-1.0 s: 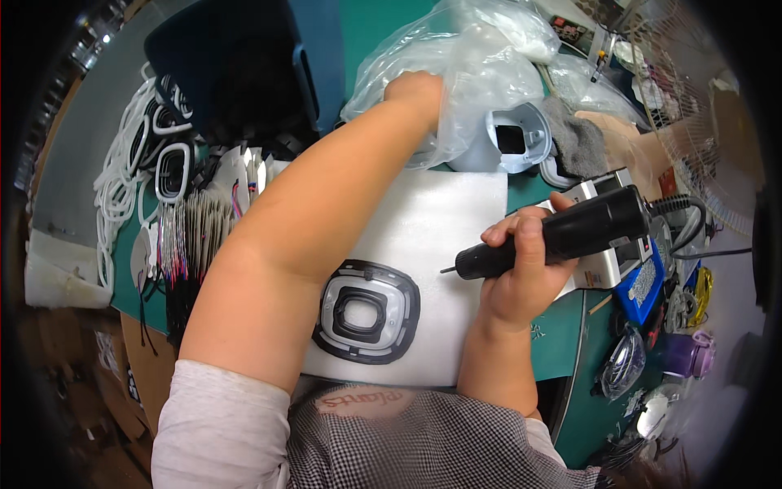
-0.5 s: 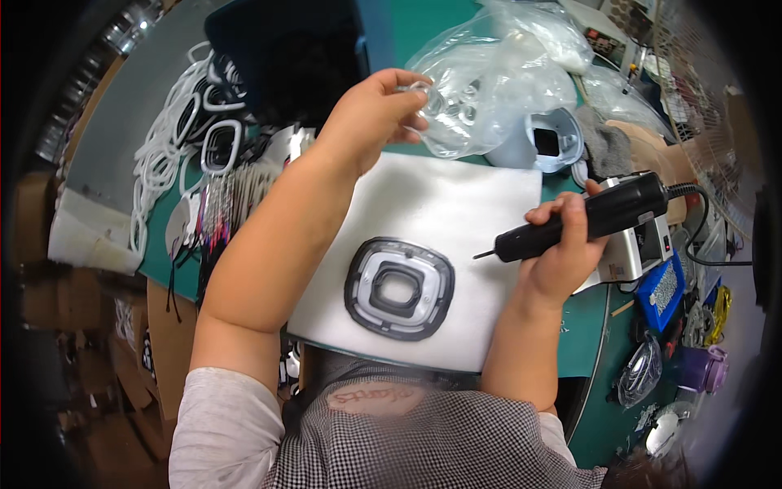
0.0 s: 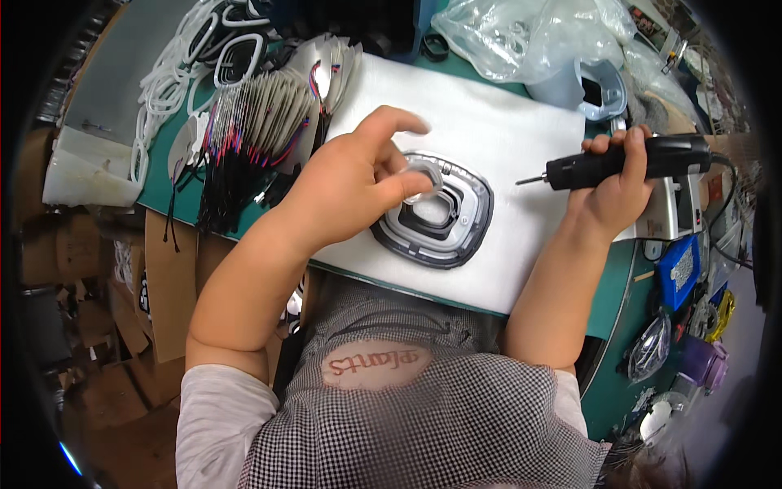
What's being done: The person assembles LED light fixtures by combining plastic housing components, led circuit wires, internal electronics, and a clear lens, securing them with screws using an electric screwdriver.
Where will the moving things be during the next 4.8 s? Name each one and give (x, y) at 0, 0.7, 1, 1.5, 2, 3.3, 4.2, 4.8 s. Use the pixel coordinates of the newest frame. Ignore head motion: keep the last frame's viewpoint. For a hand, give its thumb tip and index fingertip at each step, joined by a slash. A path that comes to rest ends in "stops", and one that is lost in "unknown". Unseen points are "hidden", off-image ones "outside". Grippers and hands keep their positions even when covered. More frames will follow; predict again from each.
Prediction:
clear plastic lens: (422, 181) (435, 212) stops
small black plastic retainer: hidden hidden hidden hidden hidden (358, 145) (428, 211) (433, 212)
left hand: (419, 180)/(418, 142) (429, 202)/(425, 193) (425, 226)/(431, 203) (419, 252)/(438, 215) (407, 228)/(421, 184) (358, 168)/(380, 125) (409, 230)/(413, 221) (404, 221)/(410, 214)

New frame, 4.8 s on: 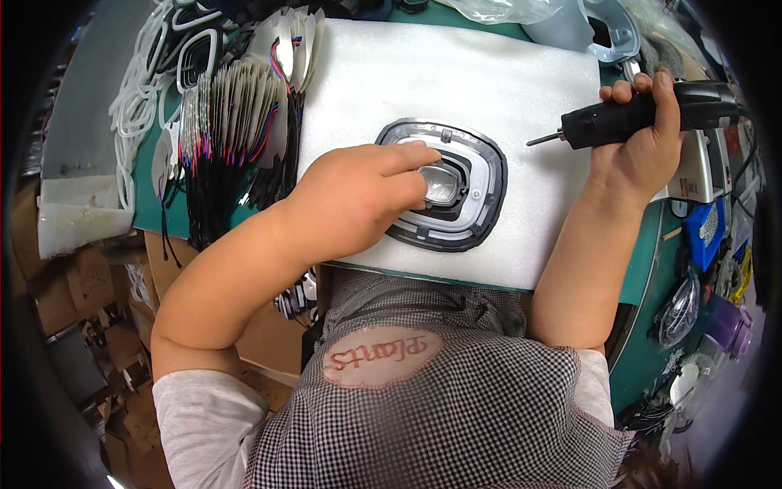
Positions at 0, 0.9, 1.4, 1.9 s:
black electric screwdriver: (645, 115) (633, 115) (632, 116) (658, 126)
small black plastic retainer: (436, 183) (441, 182) (442, 182) (454, 190)
left hand: (403, 198)/(409, 190) (410, 193)/(411, 186) (409, 193)/(414, 183) (451, 216)/(456, 150)
right hand: (661, 80)/(656, 76) (659, 81)/(647, 72) (666, 83)/(654, 66) (681, 105)/(668, 82)

